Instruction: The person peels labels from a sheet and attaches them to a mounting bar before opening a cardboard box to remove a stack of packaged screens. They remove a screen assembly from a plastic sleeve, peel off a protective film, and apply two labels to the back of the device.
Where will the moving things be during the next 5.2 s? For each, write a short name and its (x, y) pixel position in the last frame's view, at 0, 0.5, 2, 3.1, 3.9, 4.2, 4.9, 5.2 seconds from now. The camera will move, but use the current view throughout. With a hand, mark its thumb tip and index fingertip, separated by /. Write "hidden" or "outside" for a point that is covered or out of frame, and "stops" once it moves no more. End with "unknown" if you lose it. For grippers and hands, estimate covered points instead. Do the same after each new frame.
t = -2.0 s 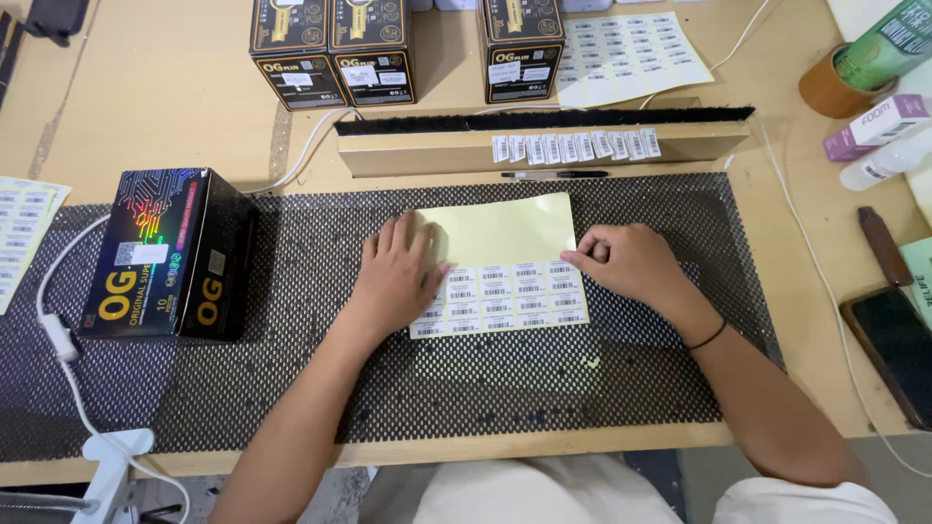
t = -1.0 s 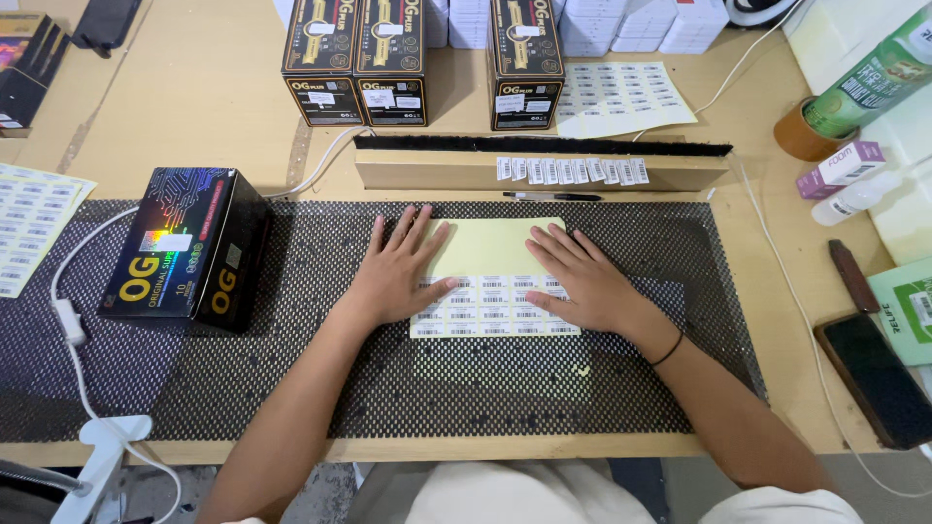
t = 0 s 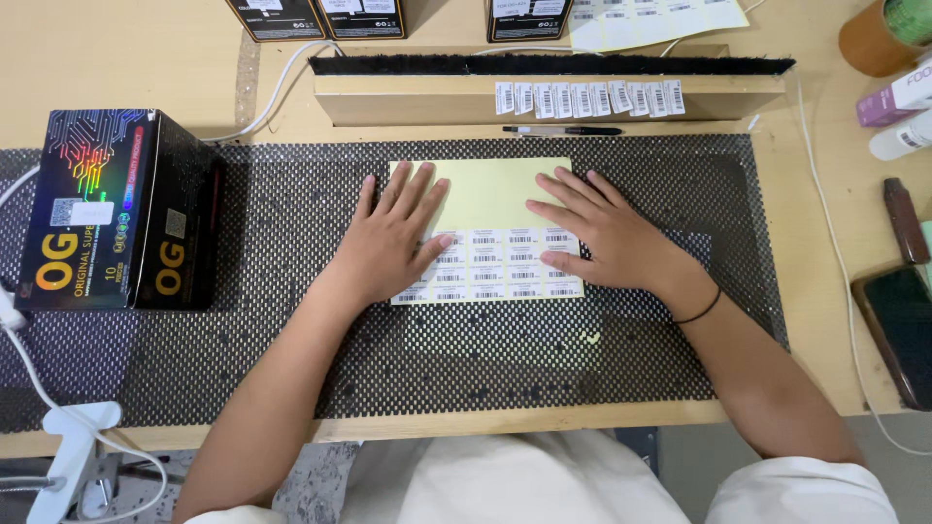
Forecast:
black and gold OG Plus cardboard box: (527, 17) (527, 17) (527, 17) (527, 17) (527, 17) outside (398, 76) (414, 209)
left hand: (451, 239)/(447, 185) (456, 271)/(445, 204) (450, 272)/(447, 203) (454, 272)/(447, 203) (449, 250)/(447, 200) (447, 246)/(444, 198) (366, 178)/(284, 66) (392, 231)/(313, 136)
right hand: (540, 259)/(530, 209) (549, 280)/(540, 230) (516, 284)/(527, 268) (509, 276)/(526, 266) outside outside (572, 151)/(549, 26) (511, 241)/(471, 149)

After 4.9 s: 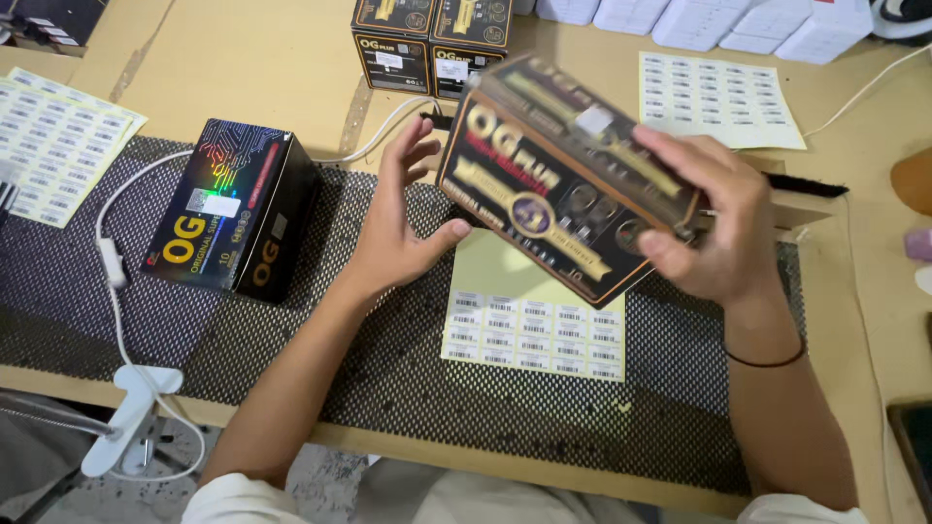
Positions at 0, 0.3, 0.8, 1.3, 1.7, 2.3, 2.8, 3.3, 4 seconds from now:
black and gold OG Plus cardboard box: (568, 178) (512, 240) (516, 269) (512, 262) (505, 264) (508, 267) (526, 269) (525, 253) (527, 257)
left hand: (464, 222)/(418, 122) (469, 269)/(422, 178) (481, 315)/(450, 242) (522, 321)/(521, 317) (548, 345)/(514, 320) (542, 346)/(512, 328) (538, 328)/(522, 317) (533, 330)/(513, 318) (430, 240)/(418, 253)
right hand: (649, 236)/(645, 132) (571, 300)/(551, 214) (585, 340)/(550, 260) (548, 331)/(516, 245) (530, 318)/(513, 248) (530, 318)/(546, 271) (532, 313)/(560, 256) (568, 116)/(574, 128) (632, 241)/(591, 176)

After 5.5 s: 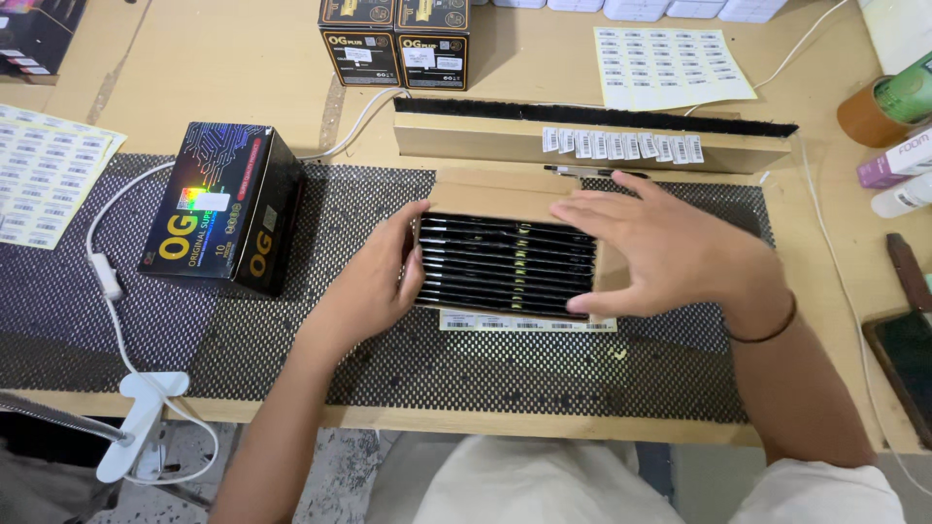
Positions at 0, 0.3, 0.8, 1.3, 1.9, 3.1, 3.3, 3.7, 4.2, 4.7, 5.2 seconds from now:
black and gold OG Plus cardboard box: (510, 250) (504, 240) (504, 190) (591, 149) (539, 164) (489, 131) (473, 125) (417, 109) (402, 149) (419, 221) (415, 216)
stack of black packaged screens: (507, 265) (489, 237) (536, 159) (561, 190) (592, 228) (569, 202) (562, 198) (540, 195) (547, 201) (598, 256) (587, 252)
black OG Plus sleeve: hidden hidden hidden hidden hidden (581, 207) (582, 206) (582, 206) (600, 207) (645, 264) (627, 262)
left hand: (423, 255)/(427, 206) (424, 223)/(434, 190) (333, 161)/(372, 188) (549, 329)/(479, 186) (510, 279)/(412, 174) (458, 245)/(373, 169) (446, 238)/(365, 170) (388, 225)/(339, 174) (338, 251)/(379, 212) (395, 323)/(458, 310) (326, 297)/(364, 239)
right hand: (571, 310)/(550, 209) (492, 298)/(507, 178) (515, 240)/(550, 143) (643, 202)/(603, 165) (621, 207)/(550, 175) (579, 212)/(541, 192) (588, 209)/(546, 187) (587, 212)/(541, 198) (598, 227)/(556, 206) (640, 275)/(601, 258) (626, 275)/(602, 264)

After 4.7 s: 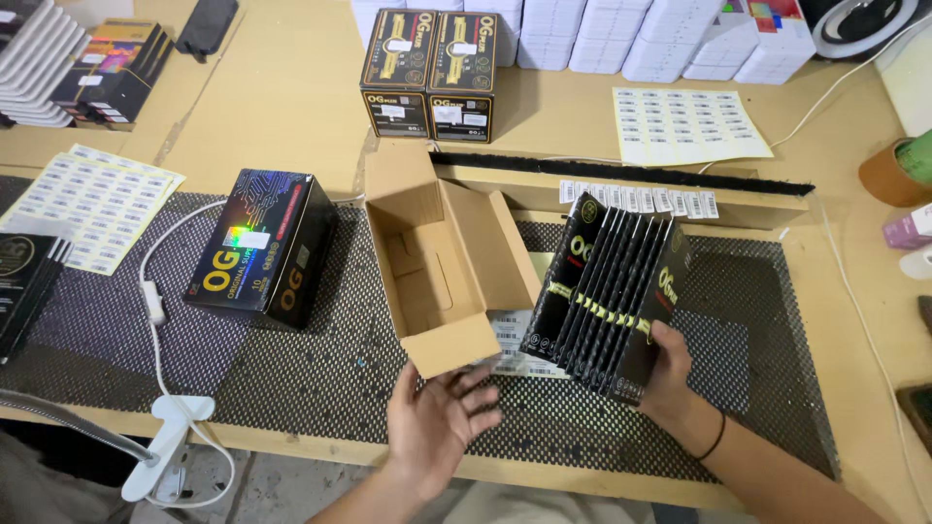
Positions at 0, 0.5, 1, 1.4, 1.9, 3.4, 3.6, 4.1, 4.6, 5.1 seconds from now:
black and gold OG Plus cardboard box: (437, 262) (433, 258) (414, 269) (311, 263) (323, 253) (328, 247) stops
stack of black packaged screens: (609, 303) (600, 299) (606, 297) (598, 297) (594, 309) (594, 297) (602, 303) (603, 309) (608, 313) (553, 270)
black OG Plus sleeve: (655, 313) (640, 310) (645, 306) (643, 303) (637, 313) (604, 324) (610, 350) (601, 352) (608, 359) (556, 281)
left hand: (408, 358)/(470, 349) (346, 330)/(384, 277) (399, 341)/(434, 318) (393, 290)/(417, 236) (414, 221)/(411, 176) (592, 385)/(519, 244) (586, 387)/(531, 257) (588, 393)/(542, 250) (591, 387)/(554, 261) (567, 318)/(513, 244)
right hand: (650, 324)/(612, 305) (639, 322)/(615, 310) (641, 315)/(620, 303) (640, 315)/(622, 305) (639, 323)/(615, 313) (585, 358)/(589, 316) (578, 367)/(570, 336) (567, 367)/(559, 336) (558, 363)/(566, 353) (586, 373)/(601, 280)

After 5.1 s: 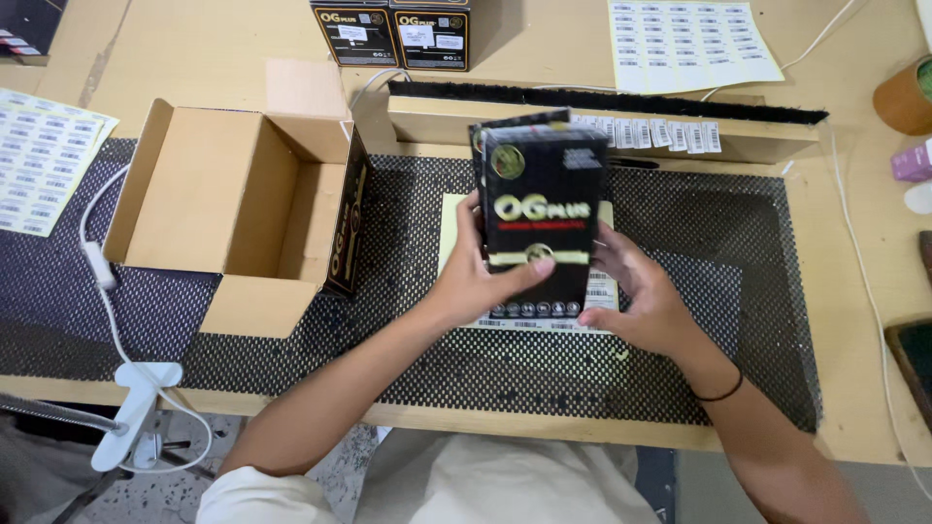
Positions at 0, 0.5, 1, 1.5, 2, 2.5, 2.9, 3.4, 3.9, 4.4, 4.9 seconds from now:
stack of black packaged screens: (539, 218) (473, 196) (475, 206) (476, 193) stops
black OG Plus sleeve: (542, 230) (477, 194) (471, 192) (442, 176) (589, 282) (601, 278) (618, 297) (616, 310) (537, 333) stops
black phone screen assembly: hidden hidden hidden hidden hidden hidden hidden (739, 223) (606, 278) (610, 283) (590, 266)
clear printed protective film: hidden hidden hidden hidden hidden hidden hidden (739, 223) (606, 278) (610, 283) (588, 277)
left hand: (554, 272)/(494, 190) (494, 207)/(429, 199) (496, 207)/(452, 217) (458, 200)/(403, 170) (560, 333)/(548, 259) (571, 342)/(547, 247) (555, 347)/(586, 284) (578, 371)/(579, 295) (582, 344)/(583, 308) (591, 357)/(590, 309) (589, 336)/(581, 297)
right hand: (573, 326)/(591, 226) (608, 281)/(606, 226) (605, 277)/(599, 233) (594, 275)/(587, 238) (668, 251)/(644, 231) (644, 267)/(621, 265) (621, 306)/(610, 300) (831, 184)/(808, 175) (664, 228)/(653, 267) (675, 237)/(681, 225) (620, 266)/(618, 267)

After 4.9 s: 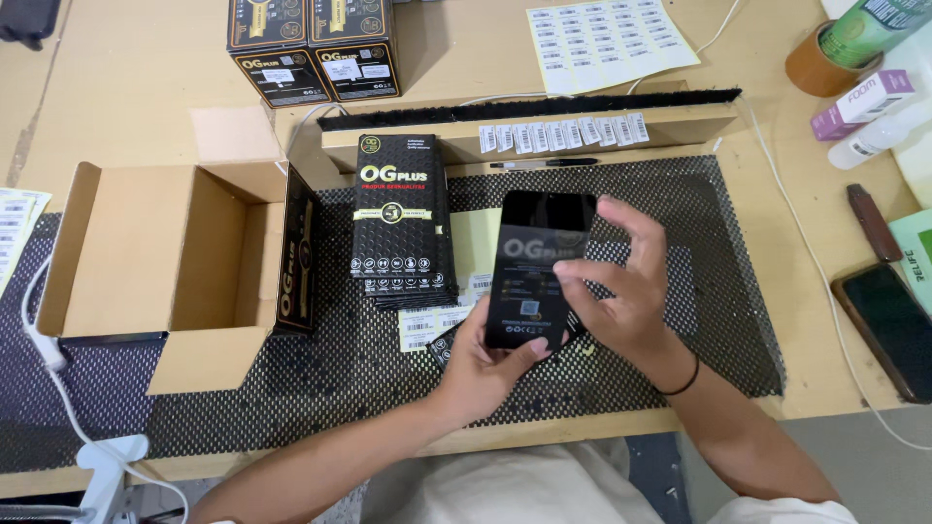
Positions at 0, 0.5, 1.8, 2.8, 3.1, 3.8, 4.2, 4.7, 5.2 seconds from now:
black phone screen assembly: (537, 271) (431, 196) (443, 190) (465, 203) (472, 206) (449, 200) (449, 196) (445, 181) (426, 176)
clear printed protective film: (537, 282) (523, 303) (550, 295) (557, 302) (557, 311) (552, 308) (551, 304) (515, 324) (389, 373)
left hand: (548, 339)/(535, 302) (472, 296)/(420, 238) (482, 310)/(427, 228) (473, 317)/(432, 242) (477, 320)/(437, 245) (476, 312)/(423, 230) (472, 309)/(424, 231) (461, 295)/(417, 218) (446, 287)/(414, 215)
right hand: (564, 267)/(562, 269) (609, 312)/(614, 316) (646, 248)/(644, 252) (643, 257)/(642, 255) (641, 267)/(640, 263) (646, 276)/(644, 269) (647, 275)/(647, 269) (571, 381)/(579, 359) (362, 495)/(334, 500)

